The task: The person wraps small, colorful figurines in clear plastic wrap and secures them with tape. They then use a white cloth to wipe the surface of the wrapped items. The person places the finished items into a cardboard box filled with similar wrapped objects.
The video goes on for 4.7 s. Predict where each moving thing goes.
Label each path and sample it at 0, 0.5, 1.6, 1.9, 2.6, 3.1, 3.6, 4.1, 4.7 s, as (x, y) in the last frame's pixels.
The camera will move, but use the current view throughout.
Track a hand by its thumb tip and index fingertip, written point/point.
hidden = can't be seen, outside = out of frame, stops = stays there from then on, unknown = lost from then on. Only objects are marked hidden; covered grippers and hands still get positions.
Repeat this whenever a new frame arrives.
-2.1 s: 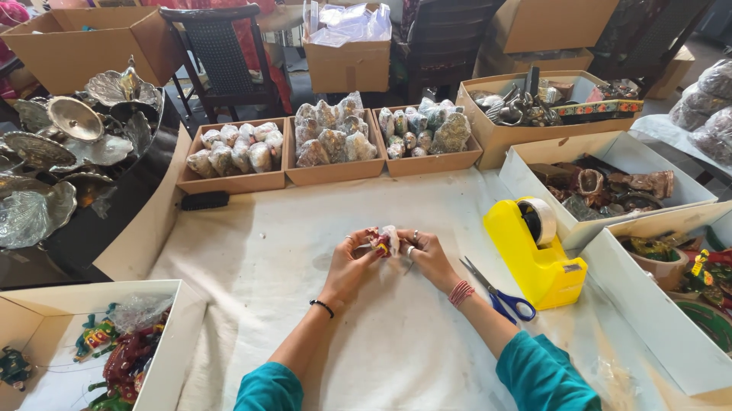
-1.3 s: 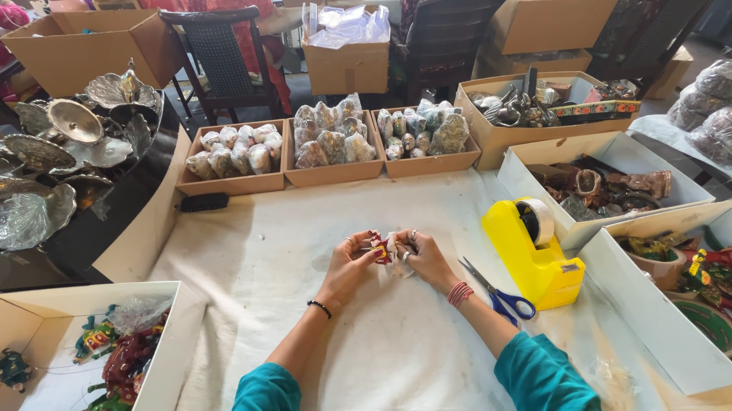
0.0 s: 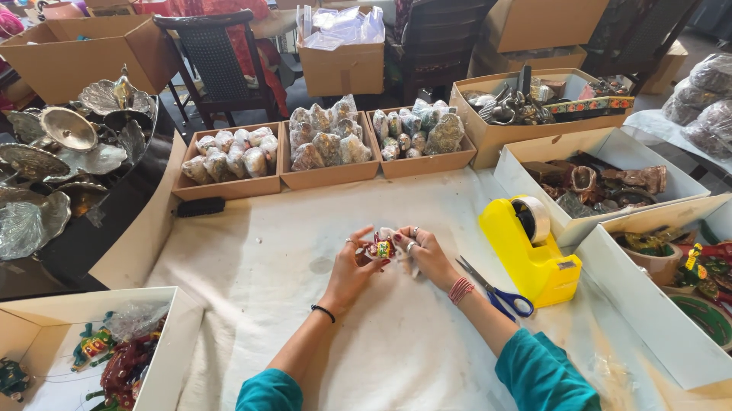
small red painted figurine: (381, 249) (366, 246) (376, 245) (366, 242) (362, 238) (371, 252) (371, 241) (373, 245) (377, 248)
small white cloth: (399, 245) (378, 235) (385, 233) (381, 237) (376, 234) (377, 239) (387, 230) (386, 233) (390, 237)
left hand: (387, 260)/(375, 229) (378, 246)/(381, 247) (378, 246)/(382, 246) (375, 245)/(375, 238) (370, 241)/(370, 225) (379, 251)/(382, 247) (380, 244)/(373, 233) (383, 251)/(379, 236) (386, 255)/(385, 241)
right hand: (398, 236)/(394, 241) (400, 242)/(388, 232) (401, 241)/(394, 226) (393, 250)/(384, 230) (398, 258)/(379, 233) (401, 254)/(382, 224) (396, 244)/(397, 229) (394, 244)/(392, 231) (399, 237)/(395, 231)

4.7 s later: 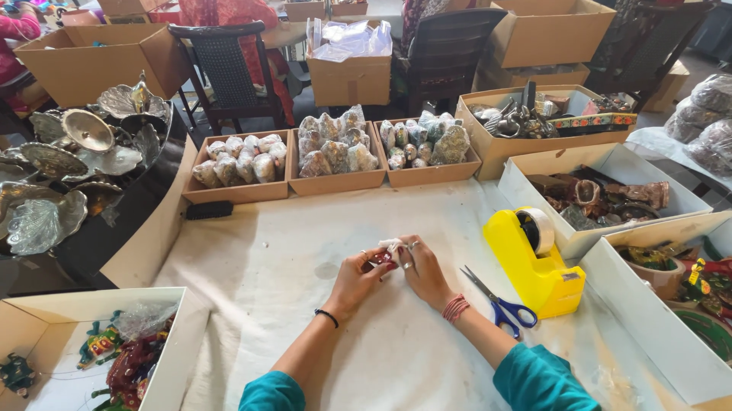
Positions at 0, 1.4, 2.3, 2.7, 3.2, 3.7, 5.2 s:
small white cloth: (393, 248) (401, 248) (404, 248) (410, 242) (390, 253) (394, 254) (397, 241)
left hand: (389, 265)/(389, 251) (384, 262)/(384, 247) (393, 271)/(391, 252) (389, 265)/(386, 248) (383, 260)/(378, 243) (384, 262)/(380, 242) (378, 255)/(379, 242)
right hand: (403, 248)/(399, 242) (403, 251)/(401, 245) (406, 249)/(403, 245) (415, 240)/(412, 240) (402, 267)/(390, 243) (402, 271)/(391, 249) (404, 271)/(390, 254)

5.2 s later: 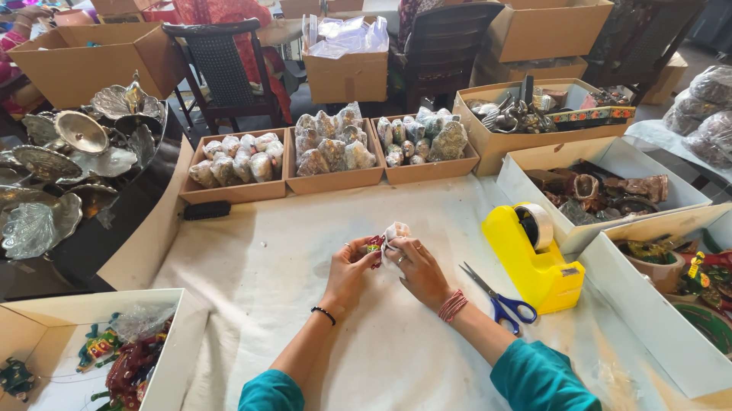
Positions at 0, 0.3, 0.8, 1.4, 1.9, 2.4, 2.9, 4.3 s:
left hand: (376, 252)/(376, 240) (370, 246)/(370, 237) (359, 243)/(357, 232) (377, 254)/(376, 238) (379, 259)/(377, 236) (373, 250)/(370, 241) (382, 259)/(371, 242) (383, 256)/(375, 246)
right hand: (402, 269)/(388, 252) (394, 272)/(378, 260) (405, 262)/(397, 245) (390, 252)/(394, 241) (401, 255)/(392, 244) (391, 257)/(387, 245) (400, 249)/(394, 238) (397, 250)/(394, 239)

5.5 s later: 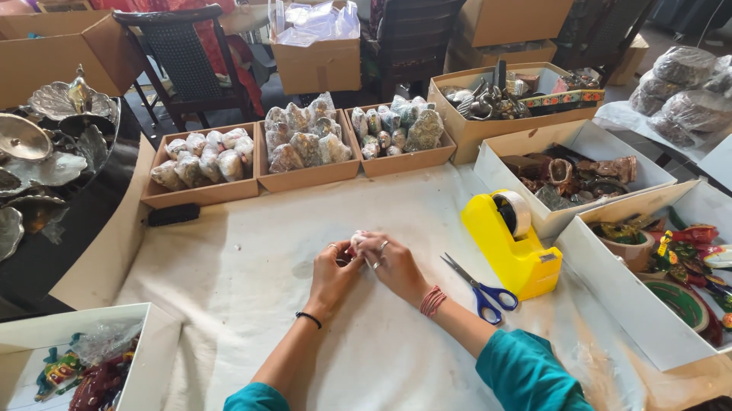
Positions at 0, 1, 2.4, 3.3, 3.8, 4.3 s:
small white cloth: (360, 242) (360, 245) (358, 245) (375, 238) (384, 235) (369, 244)
right hand: (365, 255)/(358, 246) (368, 257)/(358, 248) (374, 255)/(364, 245) (378, 242)/(373, 236) (385, 233)/(381, 228) (377, 247)/(366, 232)

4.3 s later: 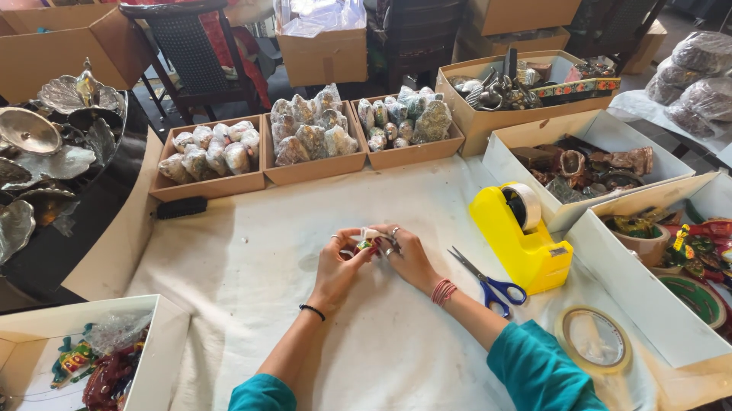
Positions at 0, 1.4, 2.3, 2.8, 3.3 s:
small white cloth: (375, 237) (391, 230) (382, 234) (387, 226) (378, 234)
left hand: (373, 250)/(365, 235) (355, 239)/(357, 223) (358, 241)/(359, 230) (358, 240)/(358, 233) (366, 244)/(368, 236)
right hand: (383, 240)/(372, 225) (397, 223)/(392, 229) (393, 225)/(387, 226) (395, 224)/(387, 229) (386, 233)/(383, 230)

